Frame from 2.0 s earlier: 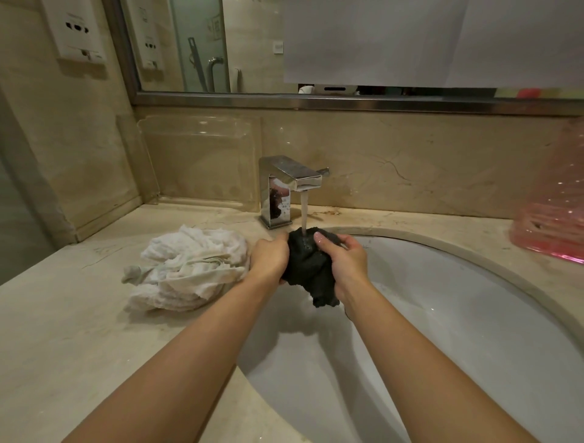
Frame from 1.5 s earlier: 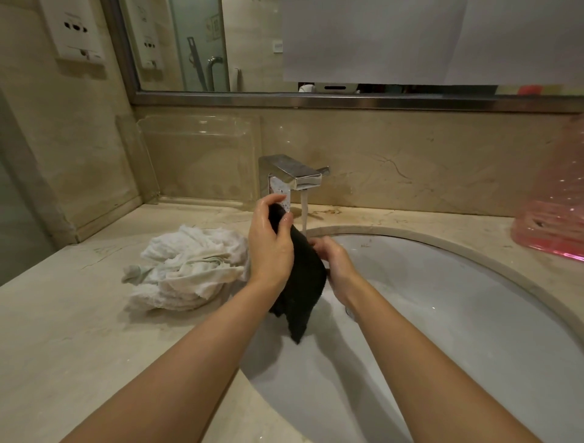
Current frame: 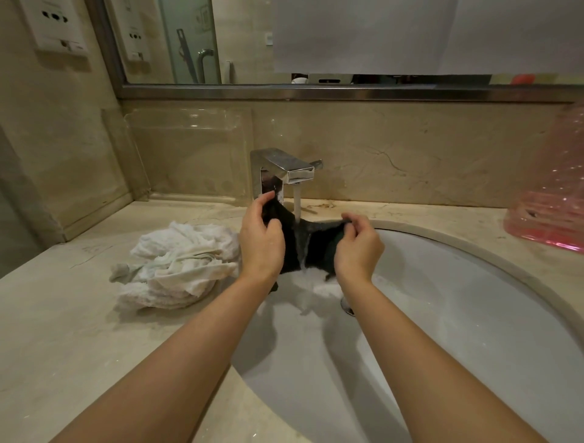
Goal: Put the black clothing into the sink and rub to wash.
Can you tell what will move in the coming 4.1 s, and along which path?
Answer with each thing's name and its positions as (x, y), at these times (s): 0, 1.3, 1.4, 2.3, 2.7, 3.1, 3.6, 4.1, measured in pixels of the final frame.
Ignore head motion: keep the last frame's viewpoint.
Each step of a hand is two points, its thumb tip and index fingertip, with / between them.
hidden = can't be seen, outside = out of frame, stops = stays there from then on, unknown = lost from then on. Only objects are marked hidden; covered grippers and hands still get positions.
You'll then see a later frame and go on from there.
dark teal-black cloth: (308, 244) (295, 262) (294, 257) (296, 232) (293, 245) (309, 246) (296, 264) (298, 233)
left hand: (274, 220)/(275, 192) (266, 216)/(275, 216) (267, 221)/(277, 216) (285, 238)/(289, 229) (296, 208)/(283, 230) (312, 222)/(279, 226) (285, 223)/(297, 245) (294, 220)/(275, 217)
right hand: (353, 222)/(343, 213) (323, 225)/(316, 222) (313, 221)/(306, 217) (331, 225)/(324, 228) (304, 218)/(274, 233) (310, 222)/(292, 241) (301, 213)/(297, 240) (300, 228)/(305, 223)

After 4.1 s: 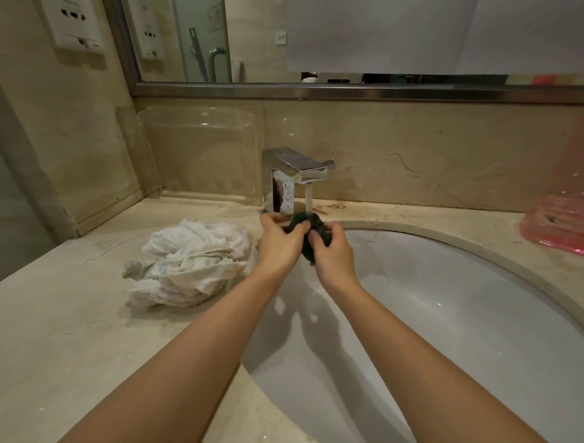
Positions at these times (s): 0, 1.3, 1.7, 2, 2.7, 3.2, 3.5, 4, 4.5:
dark teal-black cloth: (308, 233) (310, 240) (307, 244) (308, 233) (318, 255) (294, 250) (308, 260) (305, 252) (330, 285)
left hand: (304, 220)/(285, 217) (308, 211)/(315, 234) (304, 213)/(312, 228) (310, 222)/(290, 206) (315, 223)/(313, 226) (287, 201)/(296, 203) (306, 213)/(312, 222) (291, 207)/(302, 214) (314, 220)/(321, 253)
right hand: (310, 229)/(315, 223) (316, 214)/(304, 235) (317, 211)/(303, 229) (316, 224)/(311, 224) (349, 209)/(322, 219) (312, 229)/(310, 235) (360, 209)/(330, 222) (342, 221)/(336, 226) (348, 208)/(334, 220)

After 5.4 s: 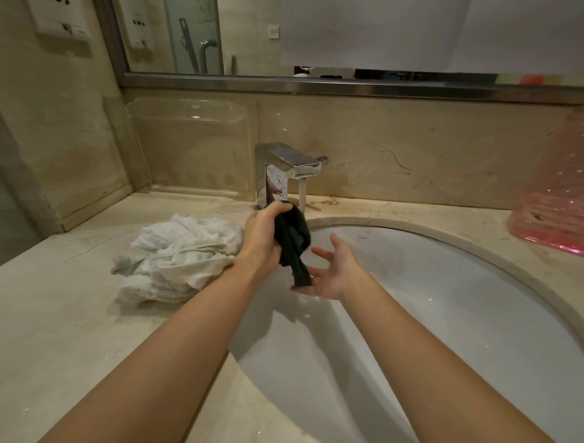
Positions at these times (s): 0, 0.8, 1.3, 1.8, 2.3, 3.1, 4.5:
dark teal-black cloth: (293, 239) (306, 244) (300, 244) (295, 240) (290, 241) (303, 248) (328, 261)
left hand: (290, 206)/(290, 209) (266, 213)/(280, 205) (272, 215)/(285, 212) (295, 207)/(307, 228) (308, 230)/(305, 233) (259, 196)/(284, 199) (343, 229)/(308, 234)
right hand: (324, 235)/(304, 249) (294, 228)/(300, 230) (302, 229)/(290, 231) (352, 204)/(329, 206) (326, 222)/(304, 229) (290, 231)/(296, 230) (351, 206)/(337, 210)

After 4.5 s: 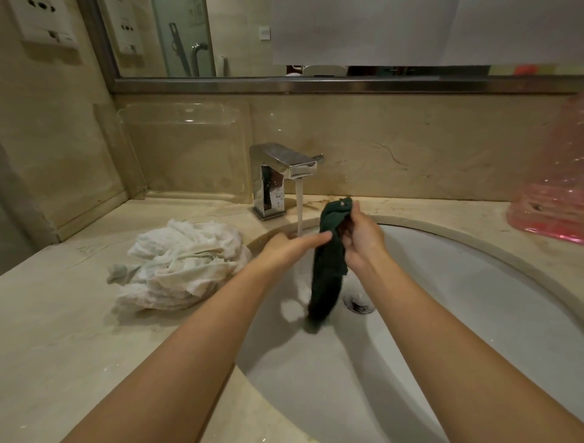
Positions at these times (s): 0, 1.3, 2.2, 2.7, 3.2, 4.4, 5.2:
dark teal-black cloth: (328, 260) (322, 240) (303, 237) (295, 258) (297, 246) (303, 267) (199, 229)
left hand: (342, 228)/(307, 234) (317, 278)/(292, 254) (313, 214)/(306, 213) (282, 220)/(294, 223) (279, 217)/(283, 221) (285, 235)/(310, 217) (176, 216)/(190, 207)
right hand: (349, 204)/(335, 209) (323, 203)/(323, 216) (308, 213)/(284, 228) (293, 205)/(296, 230) (322, 177)/(323, 155) (308, 264)/(304, 269) (200, 240)/(194, 228)

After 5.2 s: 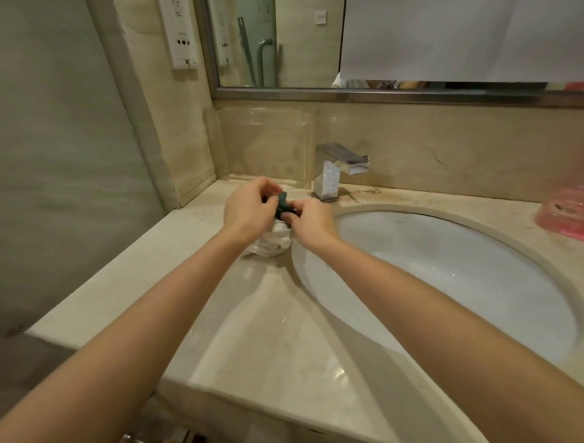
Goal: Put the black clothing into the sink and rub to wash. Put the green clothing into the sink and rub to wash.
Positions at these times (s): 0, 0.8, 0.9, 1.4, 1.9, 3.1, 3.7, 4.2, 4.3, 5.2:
olive green cloth: hidden outside outside outside (367, 215) (344, 216) (367, 217) (364, 210) (363, 209) (355, 202)
left hand: (273, 197)/(281, 191) (508, 285)/(526, 296) (544, 300)/(563, 314) (540, 306)/(527, 264) (371, 203)/(353, 203) (313, 187)/(337, 192) (341, 228)/(347, 219) (363, 227)/(358, 223) (351, 218)/(350, 214) (322, 181)/(339, 188)
right hand: (284, 214)/(279, 205) outside outside (562, 269)/outside (407, 211)/(403, 181) (350, 220)/(350, 216) (382, 180)/(374, 188) (380, 172)/(363, 181) (384, 173)/(368, 182) (330, 199)/(340, 198)

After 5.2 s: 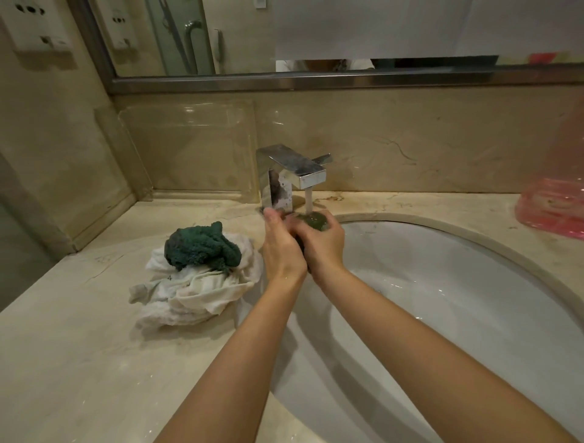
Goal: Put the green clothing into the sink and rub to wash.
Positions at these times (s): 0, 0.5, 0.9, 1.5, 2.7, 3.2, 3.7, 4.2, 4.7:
olive green cloth: (312, 226) (307, 219) (310, 243) (327, 247) (331, 234) (304, 231) (310, 230) (316, 243) (310, 252)
left hand: (265, 202)/(291, 203) (264, 209)/(297, 214) (296, 214)/(287, 211) (319, 244)/(307, 234) (313, 223)/(301, 227) (257, 216)/(267, 211) (293, 224)/(299, 224) (294, 211)/(294, 218) (284, 229)/(295, 226)
right hand: (282, 219)/(294, 215) (294, 207)/(292, 217) (306, 225)/(304, 222) (332, 215)/(322, 197) (329, 206)/(319, 215) (292, 227)/(291, 228) (311, 206)/(317, 193) (337, 221)/(330, 231) (333, 224)/(326, 230)

